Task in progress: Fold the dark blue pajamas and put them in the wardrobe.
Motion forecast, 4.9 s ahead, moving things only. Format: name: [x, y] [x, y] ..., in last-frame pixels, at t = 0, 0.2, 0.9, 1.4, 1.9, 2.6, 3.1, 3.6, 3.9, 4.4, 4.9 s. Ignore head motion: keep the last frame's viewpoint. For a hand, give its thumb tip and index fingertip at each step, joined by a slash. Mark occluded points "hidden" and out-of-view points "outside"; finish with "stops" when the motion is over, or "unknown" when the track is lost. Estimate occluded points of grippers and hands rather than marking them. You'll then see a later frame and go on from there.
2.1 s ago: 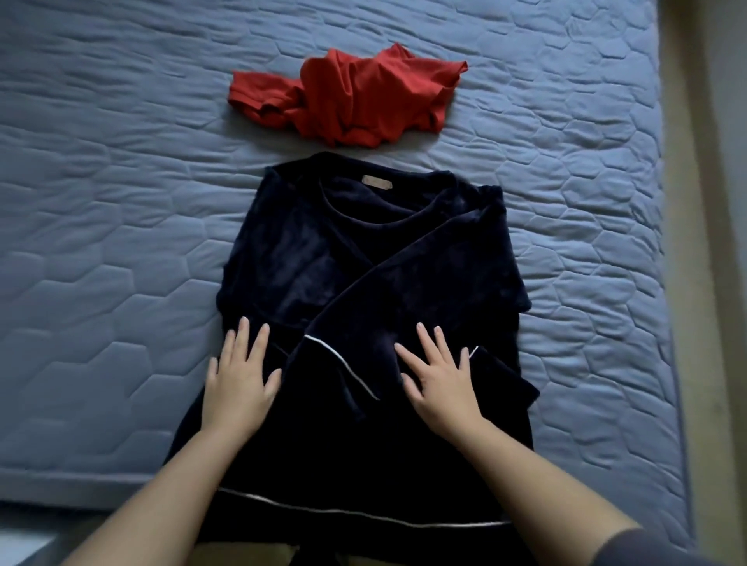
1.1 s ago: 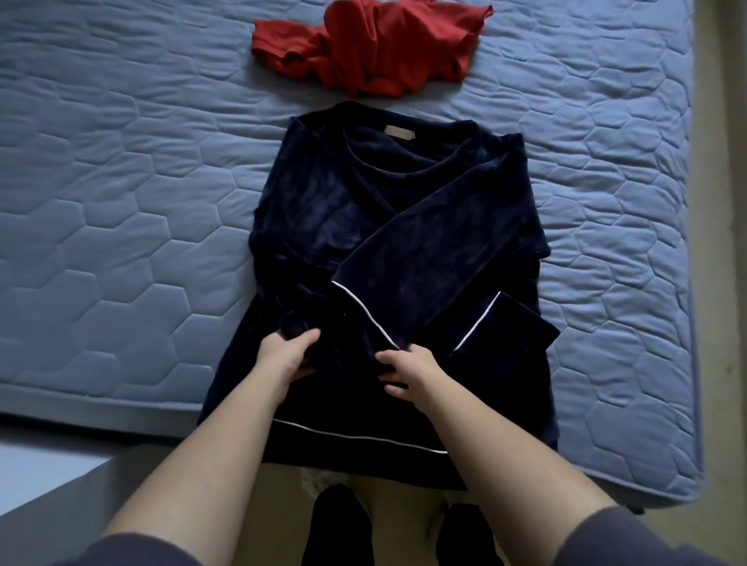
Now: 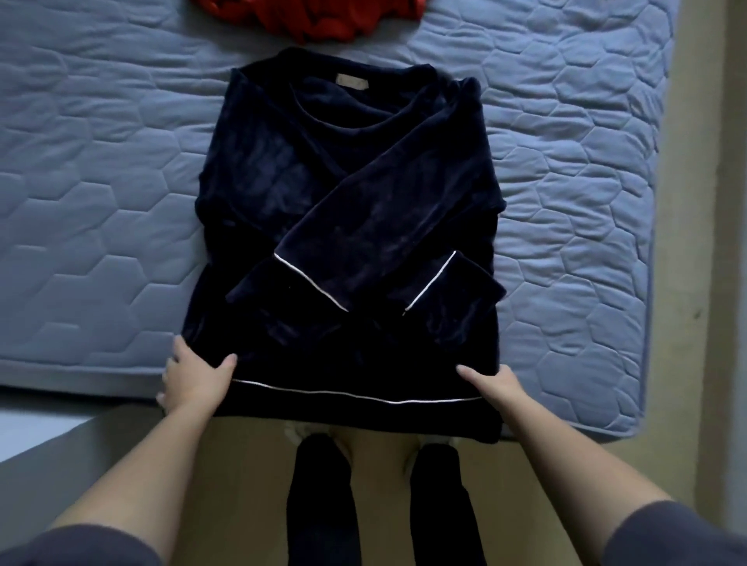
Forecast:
dark blue pajama top: [350, 245] [349, 246] [351, 285] [341, 245] [353, 171] [360, 181] [356, 173] [349, 165] [349, 165] [342, 164] [339, 212]
left hand: [232, 356]/[182, 342] [212, 370]/[190, 375] [173, 477]/[165, 471] [79, 291]/[105, 287] [311, 170]/[284, 137] [265, 105]/[282, 57] [258, 55]/[242, 23] [299, 113]/[283, 83] [247, 173]/[217, 142] [316, 225]/[317, 239] [333, 269]/[336, 268]
right hand: [457, 367]/[479, 369] [466, 403]/[474, 394] [509, 469]/[508, 458] [574, 271]/[581, 256] [408, 186]/[425, 145] [438, 120]/[434, 77] [457, 80]/[477, 50] [438, 136]/[455, 113] [428, 185]/[437, 155] [395, 187]/[396, 155] [389, 258]/[398, 224]

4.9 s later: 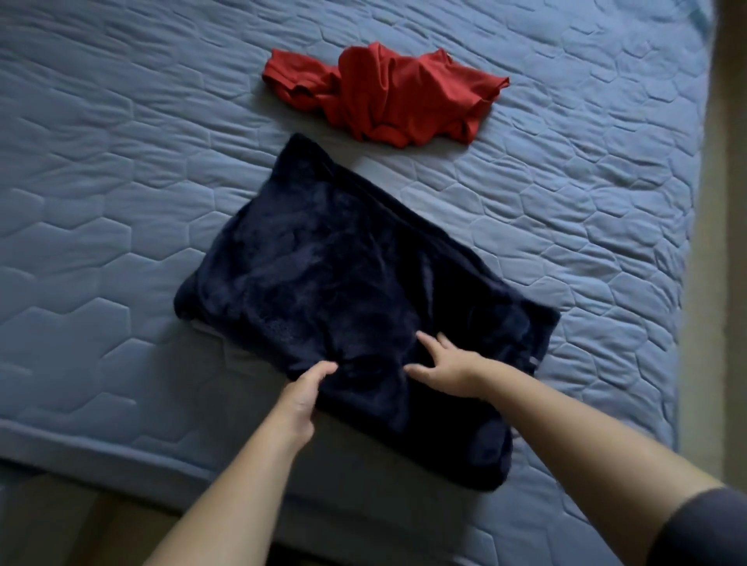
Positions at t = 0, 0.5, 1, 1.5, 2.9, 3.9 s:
dark blue pajama top: [362, 309] [332, 384] [322, 390] [311, 410] [409, 371] [405, 355]
left hand: [339, 366]/[342, 364] [254, 410]/[253, 412] [251, 403]/[260, 397] [176, 348]/[168, 314] [325, 315]/[311, 314] [355, 293]/[327, 249]
right hand: [403, 365]/[416, 328] [414, 347]/[431, 327] [377, 375]/[377, 366] [439, 366]/[422, 342] [488, 382]/[495, 375] [439, 346]/[473, 312]

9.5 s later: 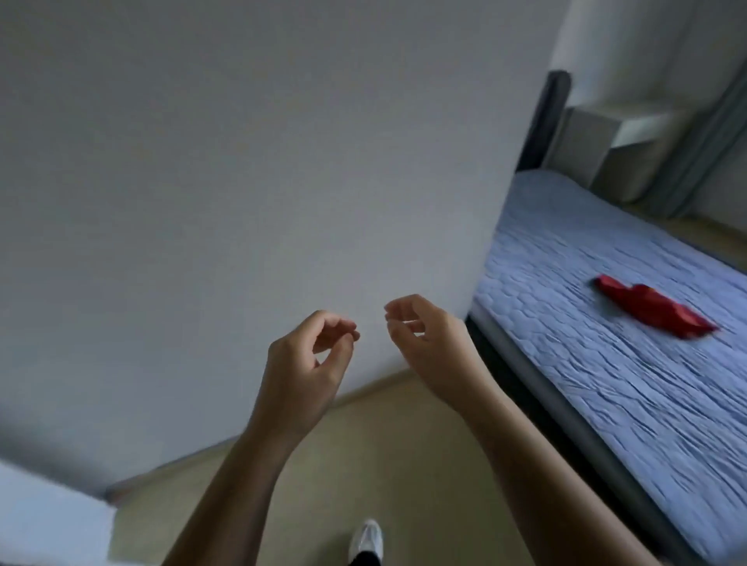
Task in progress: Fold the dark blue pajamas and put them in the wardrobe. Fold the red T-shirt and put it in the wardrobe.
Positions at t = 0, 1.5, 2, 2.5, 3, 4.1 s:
red polo T-shirt: [654, 308] [654, 308] [651, 301] [639, 313] [613, 327] [664, 254]
left hand: [351, 335]/[358, 332] [609, 321]/[613, 306] [633, 315]/[639, 307] [605, 331]/[607, 326] [580, 336]/[584, 333] [672, 242]/[674, 244]
right hand: [389, 318]/[382, 308] [621, 347]/[656, 345] [611, 360]/[647, 357] [616, 359]/[645, 358] [609, 352]/[610, 354] [729, 275]/outside

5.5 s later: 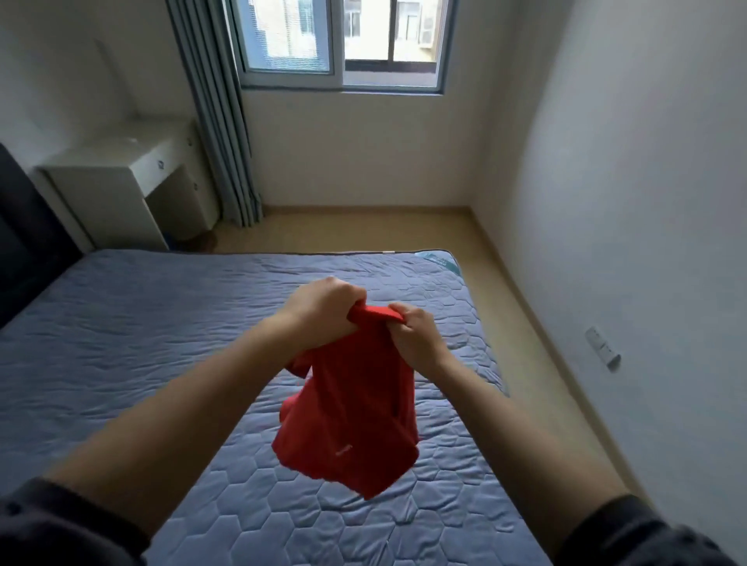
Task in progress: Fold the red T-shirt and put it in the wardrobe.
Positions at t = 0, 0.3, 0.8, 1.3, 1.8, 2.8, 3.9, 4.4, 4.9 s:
red polo T-shirt: [354, 403] [358, 377] [370, 366] [349, 382] [376, 372] [416, 387] [472, 389] [477, 374] [430, 398]
left hand: [357, 316]/[357, 311] [307, 306]/[307, 301] [315, 275]/[317, 278] [399, 252]/[400, 252] [357, 297]/[367, 293] [334, 264]/[334, 284] [395, 262]/[385, 265] [368, 235]/[369, 238] [377, 257]/[379, 255]
right hand: [388, 320]/[384, 329] [419, 303]/[410, 310] [433, 275]/[430, 280] [408, 292]/[402, 279] [426, 299]/[420, 281] [484, 317]/[472, 324] [587, 234]/[574, 234] [566, 239]/[552, 241] [535, 284]/[525, 281]

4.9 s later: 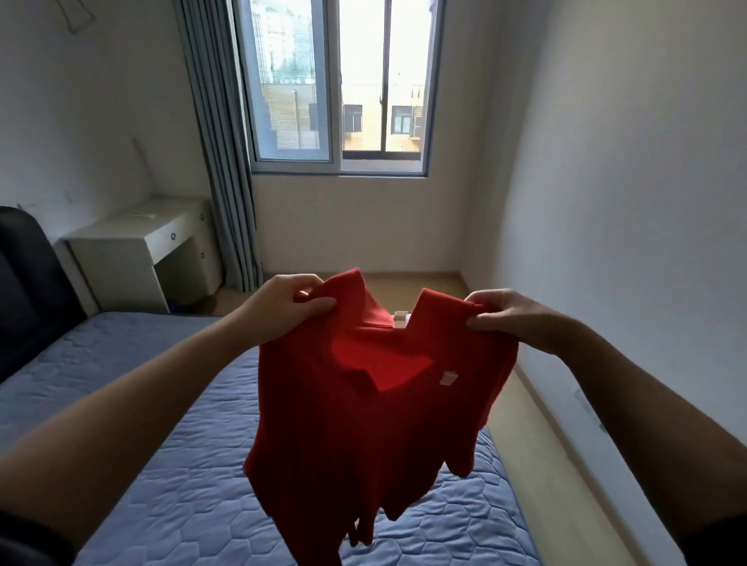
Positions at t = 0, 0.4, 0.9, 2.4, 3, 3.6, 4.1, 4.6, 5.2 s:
red polo T-shirt: [368, 414] [389, 487] [387, 530] [362, 555] [361, 545] [360, 558] [357, 554] [363, 555] [356, 550]
left hand: [333, 301]/[333, 299] [322, 390]/[330, 393] [330, 437]/[331, 451] outside outside outside [280, 560]/[278, 561] [313, 482]/[314, 486] [289, 480]/[286, 482]
right hand: [464, 323]/[458, 322] [442, 410]/[433, 411] [444, 448]/[437, 453] outside outside outside [368, 561]/[367, 532] [315, 519]/[320, 494] [308, 513]/[309, 496]

